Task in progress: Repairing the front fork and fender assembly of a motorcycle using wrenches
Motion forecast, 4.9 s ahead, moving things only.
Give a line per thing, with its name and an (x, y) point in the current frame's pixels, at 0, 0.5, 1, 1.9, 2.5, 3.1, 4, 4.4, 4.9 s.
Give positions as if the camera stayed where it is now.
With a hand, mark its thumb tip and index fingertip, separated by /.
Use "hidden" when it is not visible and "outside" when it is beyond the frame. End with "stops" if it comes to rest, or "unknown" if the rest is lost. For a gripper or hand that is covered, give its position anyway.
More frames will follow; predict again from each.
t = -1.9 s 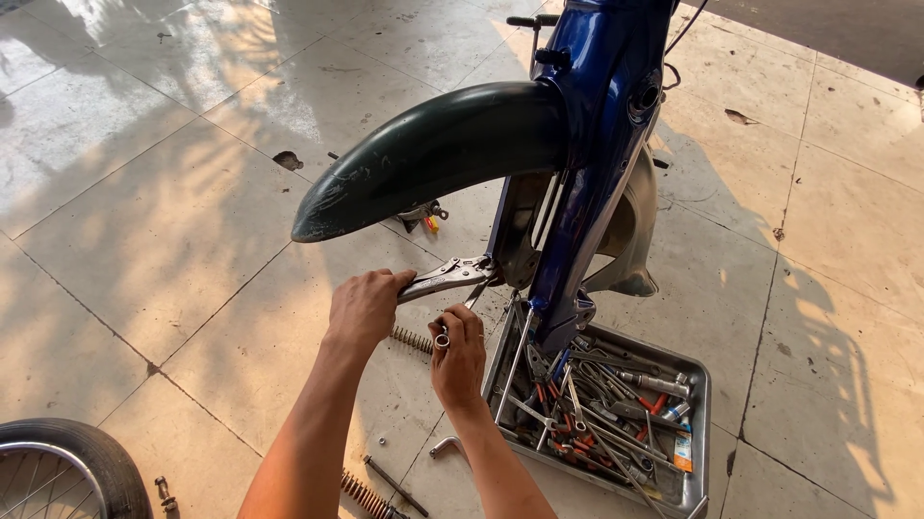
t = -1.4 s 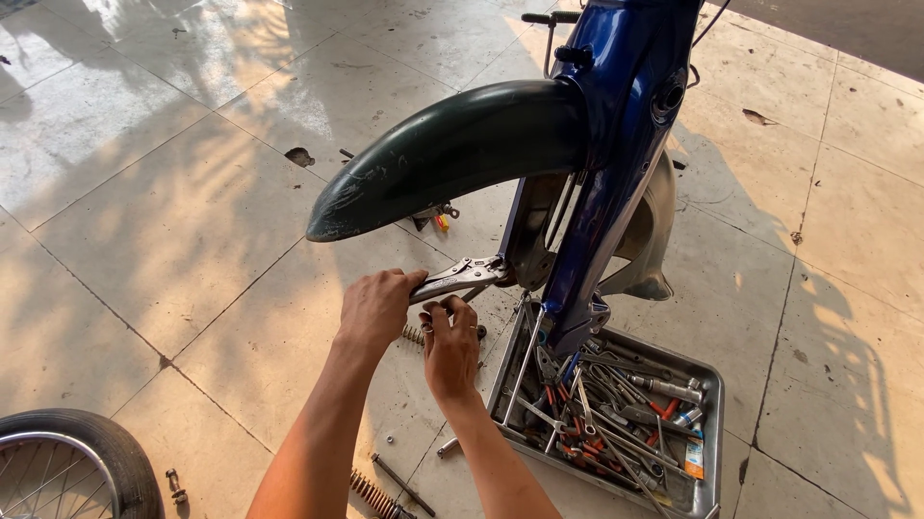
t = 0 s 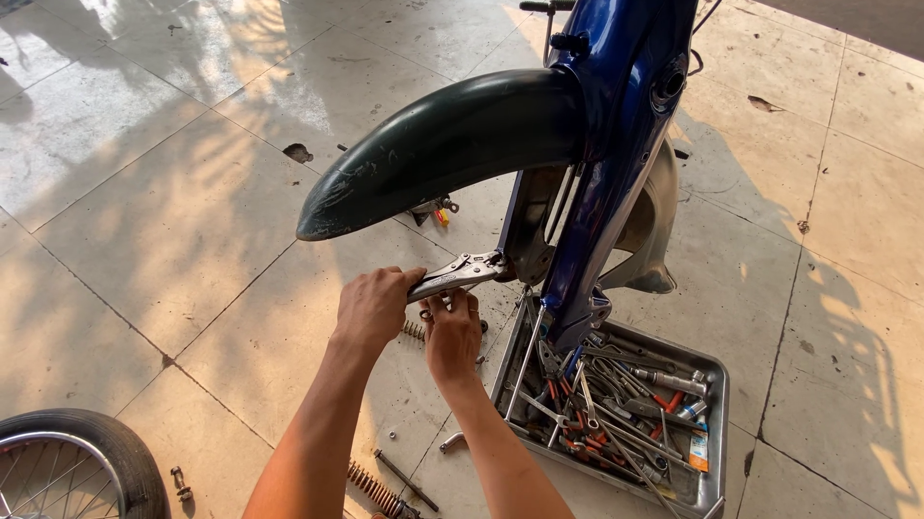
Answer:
silver combination wrench: (455, 298) (447, 302) (447, 298) (480, 364) (478, 337) (472, 300) (509, 311) (512, 311) (491, 314)
left hand: (393, 301)/(422, 279) (393, 304)/(423, 279) (396, 302)/(422, 279) (390, 298)/(407, 276) (443, 281)/(456, 265) (440, 274)/(457, 257) (422, 272)/(440, 256) (424, 271)/(441, 260) (427, 297)/(438, 291)
right hand: (419, 305)/(426, 301) (410, 314)/(416, 304) (413, 311)/(420, 302) (502, 335)/(483, 344) (506, 308)/(493, 295) (488, 282)/(485, 276) (512, 297)/(507, 299) (514, 306)/(496, 303) (480, 311)/(482, 299)

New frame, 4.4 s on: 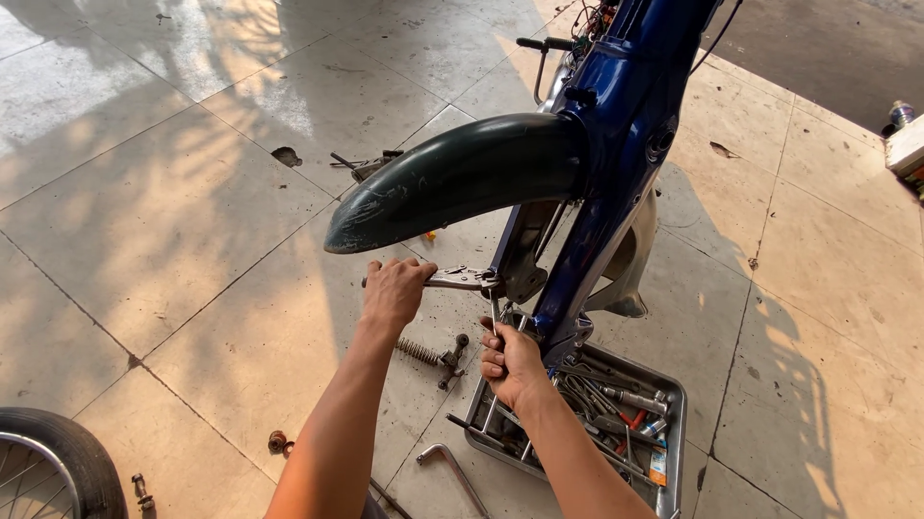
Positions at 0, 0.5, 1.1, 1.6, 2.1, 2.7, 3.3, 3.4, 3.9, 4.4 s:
silver locking pliers: (439, 280) (449, 292) (436, 280) (435, 281) (465, 305) (458, 299) (430, 276) (435, 274) (461, 307) (460, 303)
silver combination wrench: (498, 327) (479, 329) (499, 323) (495, 321) (471, 331) (457, 326) (501, 326) (498, 328) (470, 330) (471, 330)
left hand: (415, 284)/(432, 274) (415, 309)/(426, 304) (404, 287)/(423, 274) (400, 284)/(420, 279) (443, 332)/(438, 331) (426, 325)/(426, 315) (377, 288)/(398, 272) (383, 286)/(399, 274) (433, 353)/(427, 339) (427, 344)/(418, 333)
right hand: (500, 323)/(484, 319) (469, 326)/(471, 314) (505, 323)/(490, 321) (496, 324)/(483, 321) (446, 327)/(451, 328) (440, 325)/(443, 313) (503, 324)/(485, 325) (497, 332)/(481, 332) (456, 328)/(455, 328) (432, 320)/(430, 309)

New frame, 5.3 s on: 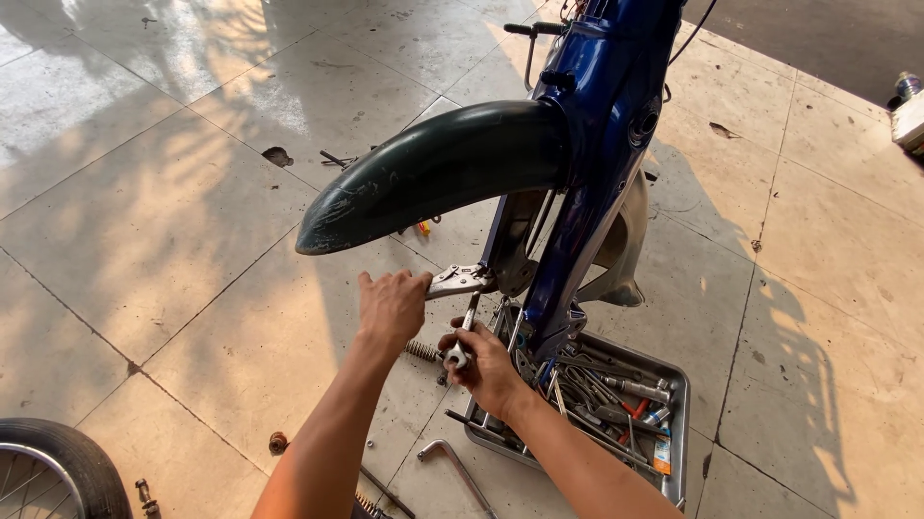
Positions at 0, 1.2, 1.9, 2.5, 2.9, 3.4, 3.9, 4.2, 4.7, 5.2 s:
silver locking pliers: (437, 284) (430, 282) (441, 292) (444, 295) (436, 291) (429, 289) (421, 278) (422, 284) (431, 299) (421, 295)
silver combination wrench: (465, 330) (492, 325) (482, 334) (479, 334) (476, 334) (466, 334) (420, 309) (425, 302) (432, 320) (448, 330)
left hand: (403, 297)/(422, 286) (387, 294)/(412, 278) (405, 310)/(413, 300) (410, 325)/(416, 312) (393, 317)/(405, 300) (391, 314)/(404, 296) (376, 290)/(401, 272) (380, 293)/(398, 283) (391, 323)/(399, 303) (377, 311)/(386, 306)
right hand: (460, 330)/(454, 322) (493, 323)/(477, 316) (487, 295)/(480, 295) (480, 295)/(474, 300) (478, 295)/(472, 304) (470, 304)/(463, 312) (451, 284)/(453, 281) (450, 292)/(459, 282) (460, 296)/(449, 286) (462, 305)/(459, 301)

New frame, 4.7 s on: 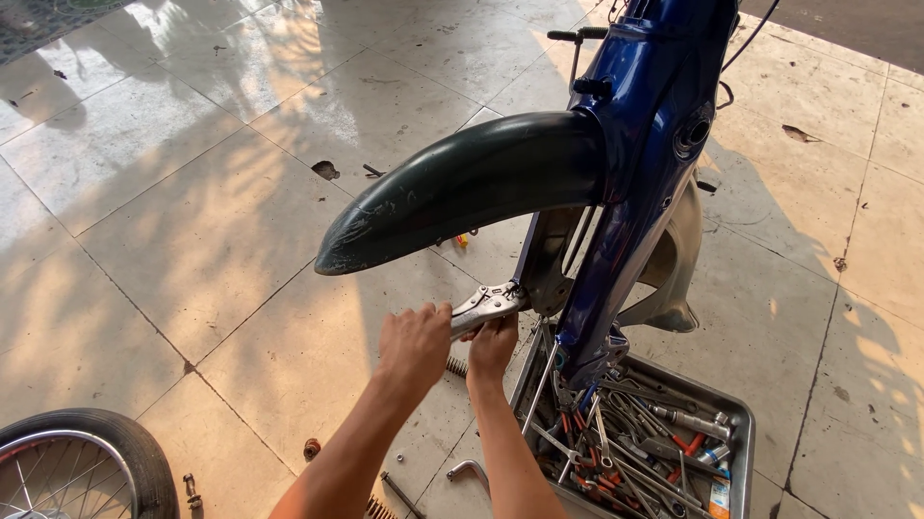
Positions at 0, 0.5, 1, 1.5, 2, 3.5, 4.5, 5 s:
silver combination wrench: (471, 334) (487, 345) (496, 355) (484, 346) (479, 337) (481, 351) (515, 355) (497, 352)
left hand: (429, 337)/(437, 317) (416, 324)/(426, 318) (411, 318)/(424, 309) (435, 312)/(448, 305) (430, 312)/(444, 304) (438, 346)/(451, 332) (424, 337)/(431, 329) (445, 352)/(447, 346)
right hand: (501, 310)/(490, 299) (502, 320)/(500, 315) (509, 319)/(499, 320) (521, 311)/(521, 307) (520, 296)/(516, 301) (508, 315)/(511, 307) (527, 320)/(515, 328) (519, 321)/(501, 319)

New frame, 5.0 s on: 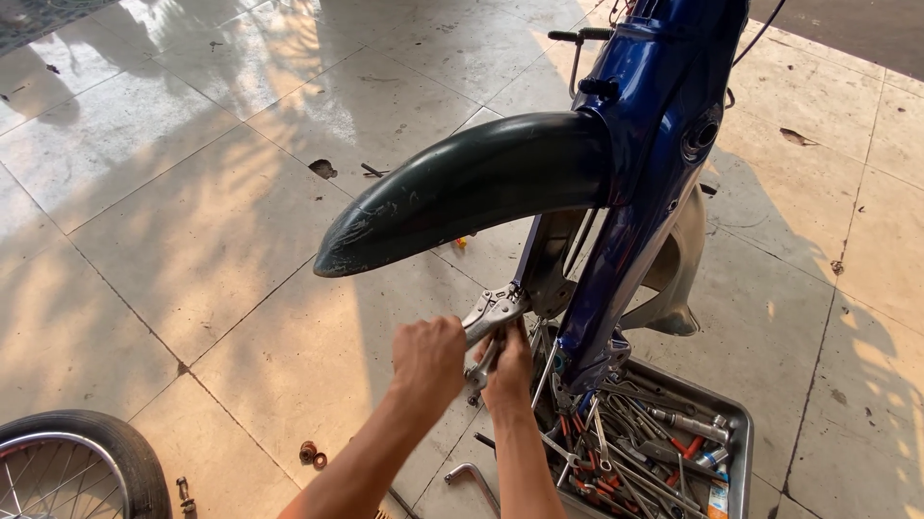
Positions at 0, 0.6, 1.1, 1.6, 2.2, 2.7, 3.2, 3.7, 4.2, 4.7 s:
silver locking pliers: (478, 320) (454, 300) (473, 322) (487, 321) (458, 296) stops
silver combination wrench: (491, 353) (513, 352) (484, 352) (499, 360) (473, 346) stops
left hand: (438, 354)/(440, 347) (406, 313)/(420, 307) (432, 359)/(432, 347) (458, 352)/(461, 333) (439, 302)/(456, 290) (439, 301)/(456, 292) (433, 304)/(454, 289) stops
right hand: (513, 322)/(495, 320) (522, 320)/(516, 336) (496, 329)/(503, 306) (508, 326)/(507, 316) (518, 310)/(513, 305) (515, 299)/(507, 306) stops

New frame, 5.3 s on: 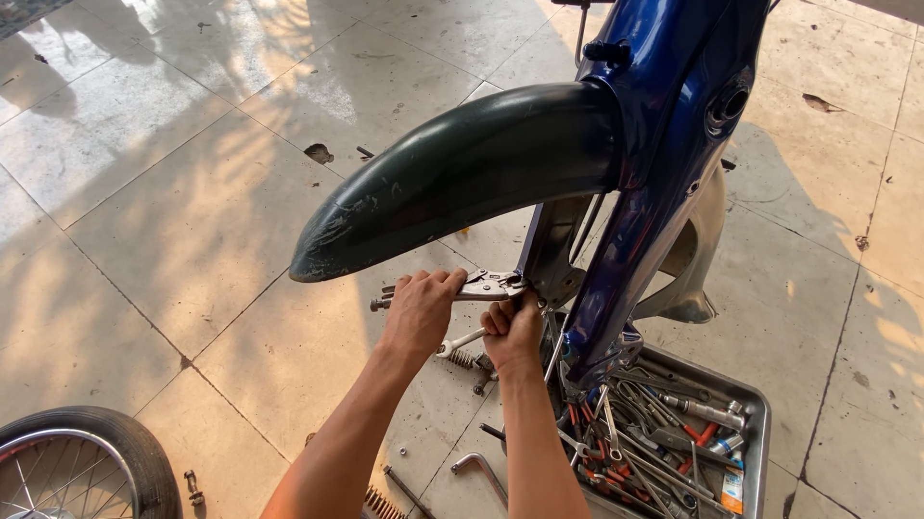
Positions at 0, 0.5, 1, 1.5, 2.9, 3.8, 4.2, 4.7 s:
silver combination wrench: (475, 334) (469, 335) (472, 339) (477, 352) (478, 327) (481, 343) (480, 342) (535, 344)
left hand: (439, 298)/(460, 279) (438, 299)/(461, 277) (438, 299)/(458, 282) (438, 297)/(460, 280) (435, 320)/(453, 290) (430, 326)/(439, 321) (419, 319)/(430, 312) (414, 318)/(427, 309)
right hand: (529, 288)/(520, 305) (526, 287)/(509, 300) (530, 290)/(511, 302) (530, 294)/(515, 308) (480, 302)/(470, 293) (496, 314)/(488, 301) (494, 312)/(497, 305) (533, 308)/(526, 312)

